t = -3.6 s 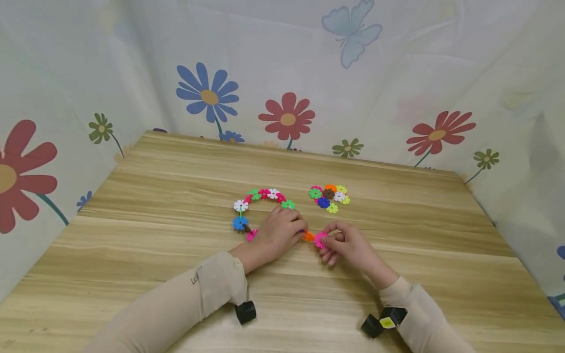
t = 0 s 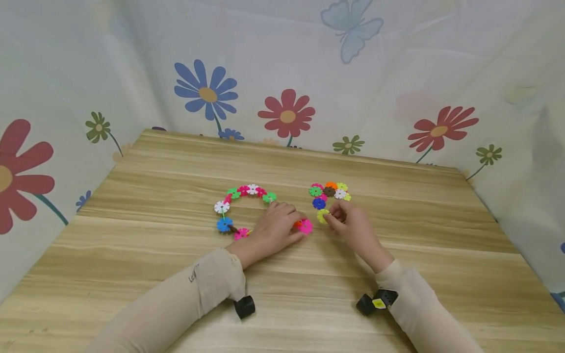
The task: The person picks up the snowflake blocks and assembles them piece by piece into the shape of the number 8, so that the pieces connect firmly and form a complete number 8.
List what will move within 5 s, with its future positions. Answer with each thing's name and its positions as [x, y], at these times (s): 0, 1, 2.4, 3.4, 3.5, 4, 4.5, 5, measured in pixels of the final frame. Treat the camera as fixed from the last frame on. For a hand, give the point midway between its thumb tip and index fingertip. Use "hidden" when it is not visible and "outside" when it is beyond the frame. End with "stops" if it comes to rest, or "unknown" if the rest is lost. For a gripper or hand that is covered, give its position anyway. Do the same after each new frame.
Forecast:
multicolored snowflake block assembly: [250, 211] [248, 212] [241, 220] stops
yellow snowflake block: [323, 216] [313, 230] stops
dark blue snowflake block: [319, 204] [319, 204] [319, 204] [319, 203] [320, 203] [325, 201] [329, 214] [324, 234]
right hand: [321, 216] [311, 233] [314, 215] [312, 202] [313, 201] [319, 201] [320, 212] [319, 229]

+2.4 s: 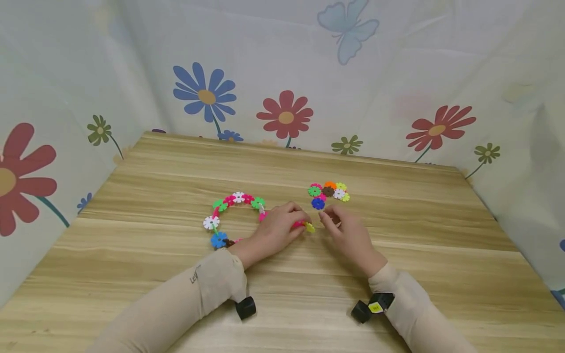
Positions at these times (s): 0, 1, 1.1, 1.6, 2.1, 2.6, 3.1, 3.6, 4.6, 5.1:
dark blue snowflake block: [318, 204] [317, 202] [318, 202] [323, 201] [326, 213] [322, 233] [316, 236] [312, 234] stops
right hand: [313, 215] [311, 202] [312, 201] [318, 201] [319, 212] [318, 229] [313, 230] [309, 227] [310, 222] [332, 201]

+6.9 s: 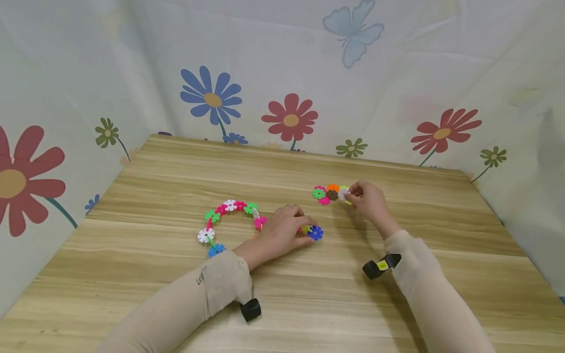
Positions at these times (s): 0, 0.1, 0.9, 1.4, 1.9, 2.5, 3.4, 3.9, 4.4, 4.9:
multicolored snowflake block assembly: [237, 228] [237, 229] [236, 229] [235, 230] [234, 231] [234, 232] [267, 267] [295, 277] stops
pink snowflake block: hidden hidden hidden hidden hidden hidden [295, 224] [293, 227] [288, 230] [282, 234]
yellow snowflake block: [306, 229] [306, 230] [306, 228] [304, 226] hidden hidden [303, 216] [298, 218] [292, 221] [286, 225]
dark blue snowflake block: [315, 232] [315, 233] [315, 231] [314, 228] [313, 227] [312, 224] [311, 214] [304, 212] [300, 216] [294, 219]
white snowflake block: [344, 195] [342, 195] [331, 228] [325, 235] [320, 235] [321, 229] [322, 213] [314, 207] [309, 210] [306, 213]
left hand: [310, 232] [310, 232] [310, 230] [310, 227] [309, 226] [307, 224] [297, 214] [294, 212] [301, 209] [296, 213]
right hand: [341, 195] [340, 196] [328, 229] [320, 238] [317, 240] [316, 232] [316, 216] [308, 208] [305, 209] [304, 213]

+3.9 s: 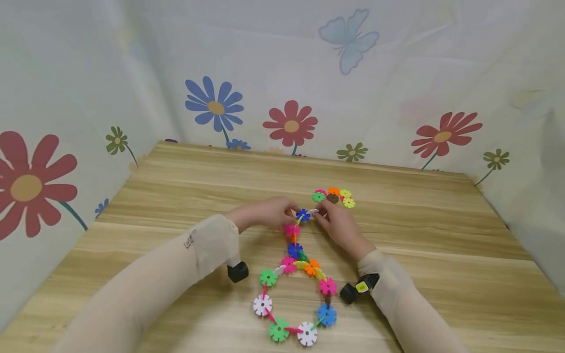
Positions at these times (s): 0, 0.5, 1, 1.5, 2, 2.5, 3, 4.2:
pink snowflake block: [292, 230] [288, 233] [282, 237] stops
yellow snowflake block: [298, 222] [292, 224] [286, 228] hidden hidden hidden hidden hidden
dark blue snowflake block: [303, 216] [299, 220] [294, 222] [290, 216] stops
white snowflake block: [313, 211] [307, 213] [304, 217] stops
yellow snowflake block: [348, 203] [348, 203] [348, 203] [347, 201] [347, 199] [346, 202] [326, 207] [310, 215]
right hand: [308, 212] [304, 213] [304, 216] [326, 204] [344, 201] [343, 200] [322, 204] [308, 212]

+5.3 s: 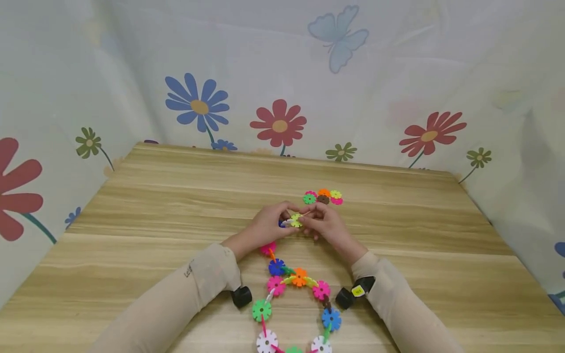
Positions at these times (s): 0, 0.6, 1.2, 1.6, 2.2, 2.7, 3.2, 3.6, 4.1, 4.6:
green snowflake block: [309, 199] [309, 199] [308, 199] [309, 200] [312, 198] [310, 214] [308, 222] [307, 224] stops
right hand: [295, 214] [312, 197] [304, 197] [305, 196] [309, 197] [309, 215] [307, 223] [305, 225] [302, 226] [299, 226]

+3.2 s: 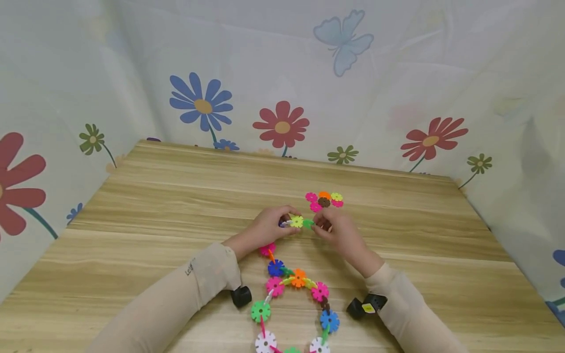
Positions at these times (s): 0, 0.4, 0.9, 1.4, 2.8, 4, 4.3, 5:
yellow snowflake block: [297, 222] [298, 221] [294, 221] [294, 221] [284, 217] stops
brown snowflake block: [324, 202] [324, 202] [324, 202] [324, 202] [323, 201] [324, 202] [322, 207] [310, 221]
right hand: [307, 225] [305, 227] [302, 227] [300, 227] [318, 200] [322, 200] [319, 206] [307, 216]

